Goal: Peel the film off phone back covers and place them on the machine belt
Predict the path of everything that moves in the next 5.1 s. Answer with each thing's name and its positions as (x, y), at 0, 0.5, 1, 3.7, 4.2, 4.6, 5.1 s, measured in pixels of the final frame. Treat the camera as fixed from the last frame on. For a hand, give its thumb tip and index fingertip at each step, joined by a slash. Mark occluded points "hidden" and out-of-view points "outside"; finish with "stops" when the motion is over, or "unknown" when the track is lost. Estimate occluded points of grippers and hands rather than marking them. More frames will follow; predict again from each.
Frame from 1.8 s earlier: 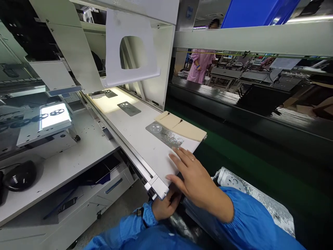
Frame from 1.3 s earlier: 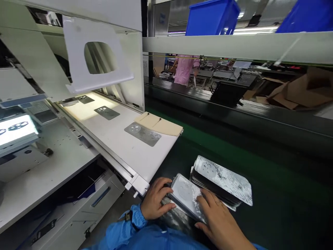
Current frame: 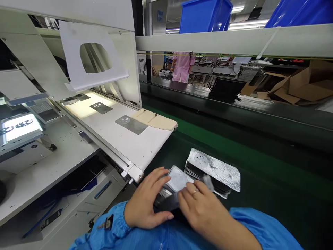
small bundle of phone back covers: (171, 201) (158, 183) (157, 175) (151, 176) (150, 178) (153, 180) (158, 182)
clear plastic film: (172, 200) (160, 184) (159, 174) hidden hidden hidden hidden
left hand: (171, 215)/(170, 180) (159, 196)/(168, 172) (160, 187)/(163, 167) (163, 188)/(163, 177) (163, 188)/(162, 174) unknown
right hand: (184, 199)/(179, 197) (167, 175)/(165, 177) (164, 163)/(160, 169) unknown

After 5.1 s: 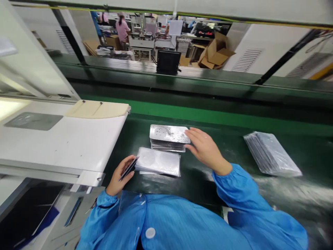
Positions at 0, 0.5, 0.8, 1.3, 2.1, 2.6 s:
small bundle of phone back covers: (129, 168) (134, 167) stops
grey patterned phone back cover: (170, 133) (170, 132) (168, 132) (131, 122) (87, 127) (89, 124)
right hand: (190, 144)/(188, 135) (174, 140)/(171, 136) (174, 140)/(170, 137) (141, 128)/(135, 126) (84, 146)/(85, 138) (83, 144)/(85, 134)

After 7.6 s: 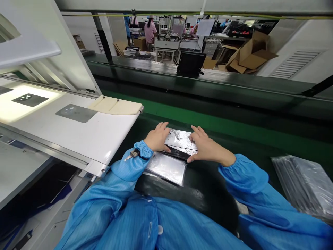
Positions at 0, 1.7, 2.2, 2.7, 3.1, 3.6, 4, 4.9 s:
grey patterned phone back cover: (181, 139) (174, 126) (93, 121) (94, 122) (96, 121) stops
left hand: (169, 151)/(168, 135) (134, 160)/(135, 161) (134, 160)/(135, 160) (133, 160)/(136, 160) (133, 160)/(135, 160) (134, 160)/(136, 159) (143, 170)/(139, 162) (148, 169)/(146, 165)
right hand: (188, 160)/(192, 143) (191, 140)/(185, 134) (114, 129)/(105, 124) (100, 145)/(104, 130) (100, 142)/(104, 127) (110, 148)/(112, 135) (173, 177)/(174, 158) (173, 179)/(175, 159)

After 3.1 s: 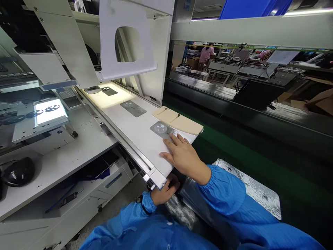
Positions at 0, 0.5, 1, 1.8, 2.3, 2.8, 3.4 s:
small bundle of phone back covers: hidden hidden (207, 204) (206, 203) (207, 204) (195, 213) (176, 188)
left hand: (177, 183)/(178, 183) (178, 182)/(178, 182) (188, 201)/(185, 190) (194, 203)/(192, 197) (194, 203)/(191, 198) (193, 225)/(197, 192) (177, 198)/(183, 178)
right hand: (160, 153)/(165, 139) (176, 167)/(177, 153) (222, 233)/(229, 207) (222, 236)/(228, 209) (224, 233)/(231, 211) (228, 230)/(215, 228) (192, 189)/(186, 191)

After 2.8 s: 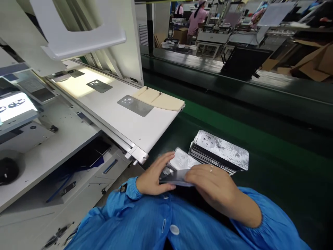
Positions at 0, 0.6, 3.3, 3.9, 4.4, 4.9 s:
small bundle of phone back covers: (177, 177) (160, 162) (156, 155) (163, 154) (196, 181) (218, 151)
left hand: (175, 186)/(176, 160) (164, 169)/(168, 152) (168, 163)/(169, 155) (168, 158)/(172, 155) (176, 173)/(189, 169) (181, 161)/(185, 145)
right hand: (196, 182)/(186, 182) (168, 156)/(163, 159) unknown

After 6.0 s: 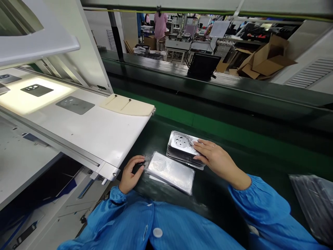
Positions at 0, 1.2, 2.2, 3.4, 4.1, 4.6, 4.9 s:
grey patterned phone back cover: (188, 144) (112, 122) (113, 118) (99, 115) stops
small bundle of phone back covers: (171, 172) hidden hidden (168, 169) (157, 171) (134, 171) (134, 168)
left hand: (142, 165)/(144, 162) (143, 166)/(143, 157) (143, 166)/(144, 161) (157, 177)/(157, 171) (149, 182)/(145, 178) (142, 169)/(148, 161) (141, 166)/(146, 160)
right hand: (194, 153)/(192, 146) (97, 145)/(106, 130) (99, 139)/(107, 124) (177, 187)/(180, 165) (179, 171)/(175, 172) (136, 167)/(133, 168) (137, 157)/(137, 161)

